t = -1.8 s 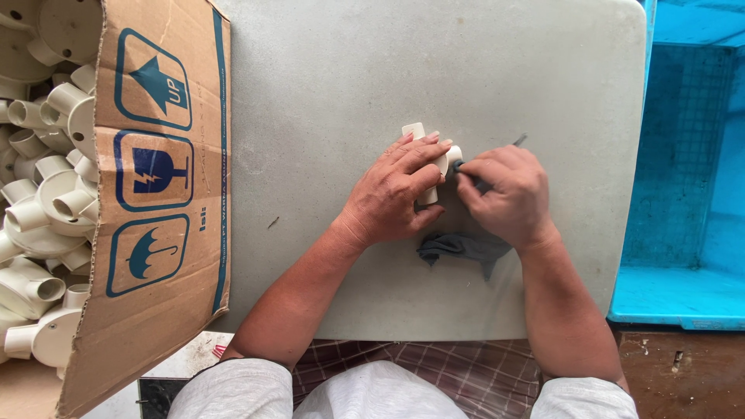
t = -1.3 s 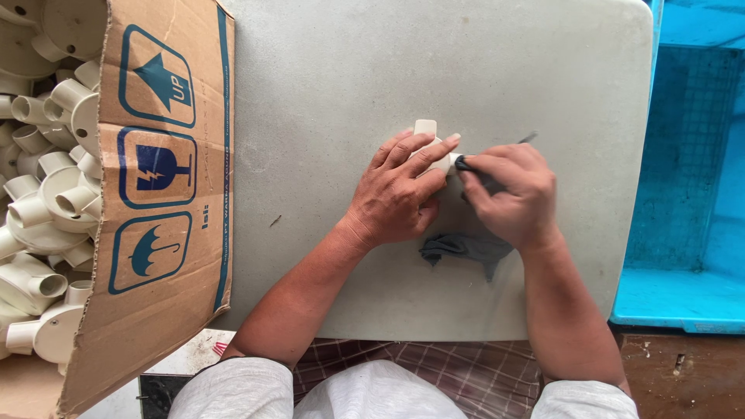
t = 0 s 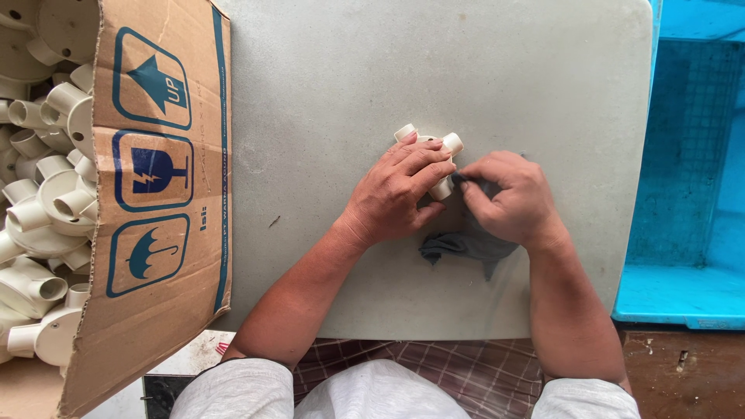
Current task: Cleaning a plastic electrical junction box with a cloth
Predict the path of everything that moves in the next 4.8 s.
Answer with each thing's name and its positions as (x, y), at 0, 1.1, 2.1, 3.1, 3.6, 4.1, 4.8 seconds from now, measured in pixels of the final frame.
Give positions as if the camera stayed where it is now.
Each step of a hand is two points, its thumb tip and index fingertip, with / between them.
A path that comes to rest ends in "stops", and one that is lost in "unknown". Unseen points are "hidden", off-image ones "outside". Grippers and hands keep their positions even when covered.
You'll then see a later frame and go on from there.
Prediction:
left hand: (442, 206)/(455, 167) (437, 204)/(460, 168) (427, 202)/(457, 176) (436, 186)/(449, 166) (445, 190)/(447, 173) (440, 190)/(442, 175) (436, 190)/(438, 179)
right hand: (464, 183)/(458, 177) (452, 186)/(455, 186) (463, 170)/(465, 156) (462, 171)/(462, 161) (462, 176)/(461, 162) (458, 176)/(458, 175) (463, 187)/(464, 183)

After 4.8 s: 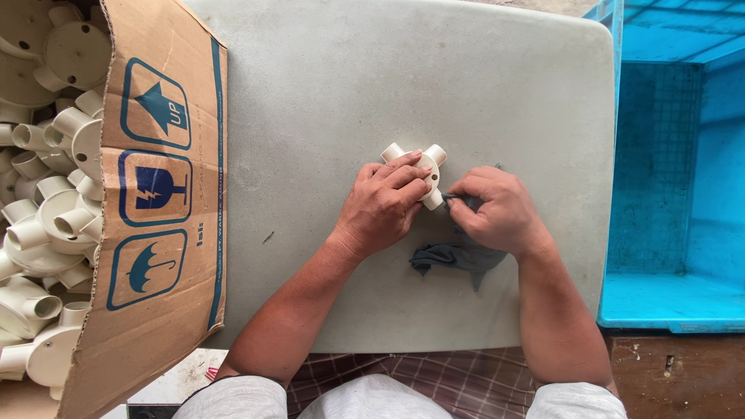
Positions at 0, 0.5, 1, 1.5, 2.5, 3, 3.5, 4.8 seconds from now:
left hand: (424, 203)/(425, 193) (439, 216)/(438, 173) (420, 216)/(437, 184) (427, 214)/(433, 193) (433, 210)/(426, 191) (427, 208)/(435, 189) stops
right hand: (449, 200)/(450, 196) (442, 202)/(442, 195) (453, 182)/(454, 182) (454, 185)/(456, 185) (443, 199)/(441, 197) stops

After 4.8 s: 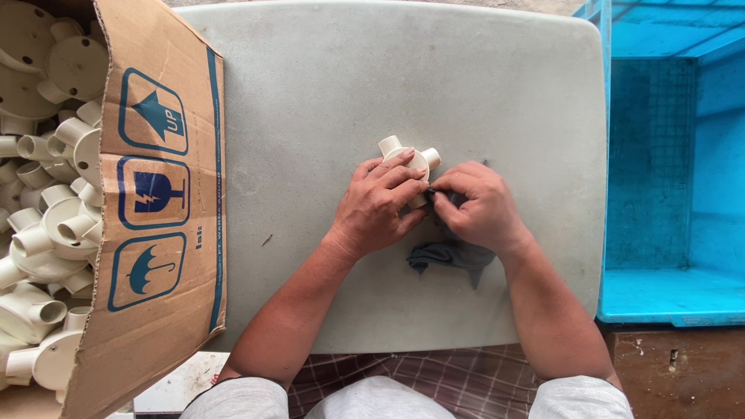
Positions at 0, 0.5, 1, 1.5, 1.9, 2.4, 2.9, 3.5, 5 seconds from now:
left hand: (424, 210)/(425, 189) (420, 212)/(426, 184) (426, 216)/(425, 192) (407, 216)/(422, 179) (422, 215)/(421, 191) (422, 213)/(420, 194) (416, 208)/(423, 188) stops
right hand: (434, 194)/(433, 192) (430, 189)/(432, 187) (449, 181)/(450, 183) (450, 185)/(448, 181) (445, 191)/(443, 189) (433, 198)/(436, 195) (438, 185)/(438, 181) (425, 203)/(429, 198) (430, 203)/(430, 199)

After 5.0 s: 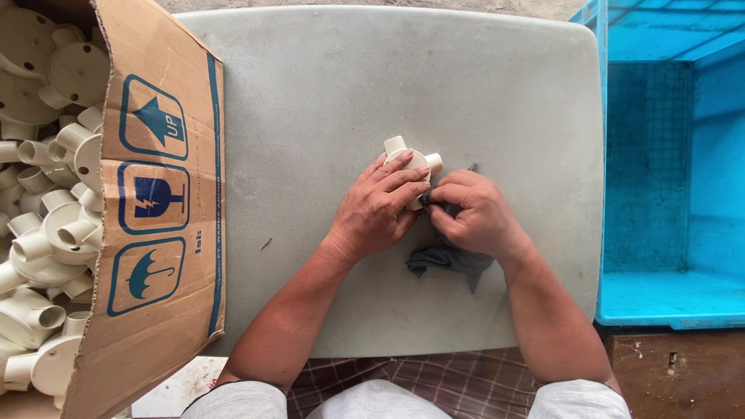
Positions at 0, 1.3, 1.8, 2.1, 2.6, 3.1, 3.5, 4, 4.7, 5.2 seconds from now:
left hand: (416, 212)/(428, 186) (416, 215)/(417, 200) (424, 211)/(422, 181) (420, 219)/(423, 183) (414, 212)/(427, 182) (415, 215)/(428, 184) (417, 221)/(424, 178) stops
right hand: (428, 207)/(429, 204) (436, 188)/(443, 192) (431, 205)/(434, 198) (428, 204)/(430, 201) (430, 211)/(429, 206) (434, 205)/(431, 202) (427, 204)/(424, 200) (432, 193)/(429, 187) (422, 207)/(422, 201) (428, 195)/(433, 174)

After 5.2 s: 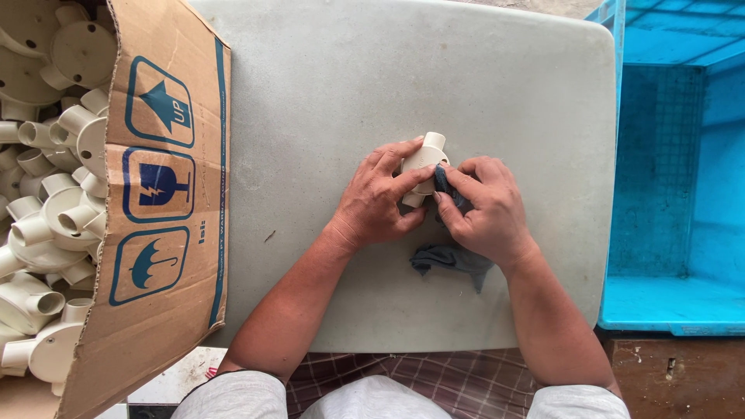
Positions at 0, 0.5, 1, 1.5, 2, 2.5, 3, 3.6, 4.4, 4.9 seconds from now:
white round plastic junction box: (424, 170) (425, 169) (416, 170) (411, 176) (410, 178) (411, 174) (414, 172) (391, 155) (389, 147) (389, 147)
dark blue-grey cloth: (455, 251) (455, 251) (454, 252) (450, 251) (446, 252) (448, 247) (437, 251) (432, 207) (433, 248) (422, 242)
left hand: (420, 211)/(433, 171) (421, 211)/(429, 159) (420, 212)/(422, 156) (417, 220)/(418, 155) (416, 225)/(421, 151) (417, 222)/(420, 148) (420, 212)/(411, 147) (398, 196)/(381, 135) (379, 189)/(381, 118) (397, 199)/(382, 119)
right hand: (437, 192)/(443, 171) (437, 192)/(440, 175) (432, 196)/(429, 176) (427, 201)/(423, 184) (427, 202)/(424, 185) (424, 197)/(422, 180) (422, 201)/(423, 184) (415, 163)/(406, 159) (422, 147)/(413, 145) (390, 164)/(392, 138)

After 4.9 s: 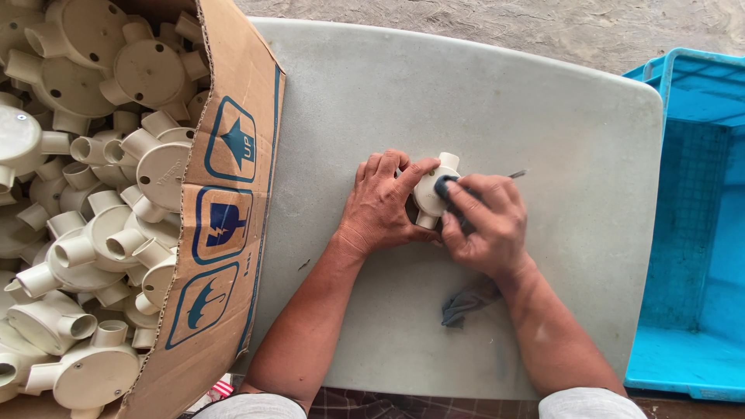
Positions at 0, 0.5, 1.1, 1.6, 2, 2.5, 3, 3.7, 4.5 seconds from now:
left hand: (439, 243)/(434, 163) (431, 235)/(430, 167) (434, 238)/(433, 162) (425, 246)/(438, 168) (423, 223)/(427, 161) (419, 243)/(433, 169) (427, 248)/(438, 169) (434, 234)/(440, 171) (436, 232)/(435, 173)
right hand: (443, 213)/(447, 187) (448, 209)/(442, 194) (444, 211)/(438, 200) (453, 197)/(451, 186) (445, 206)/(442, 193) (455, 201)/(450, 194) (452, 205)/(448, 196) (443, 213)/(435, 202) (451, 203)/(444, 192)

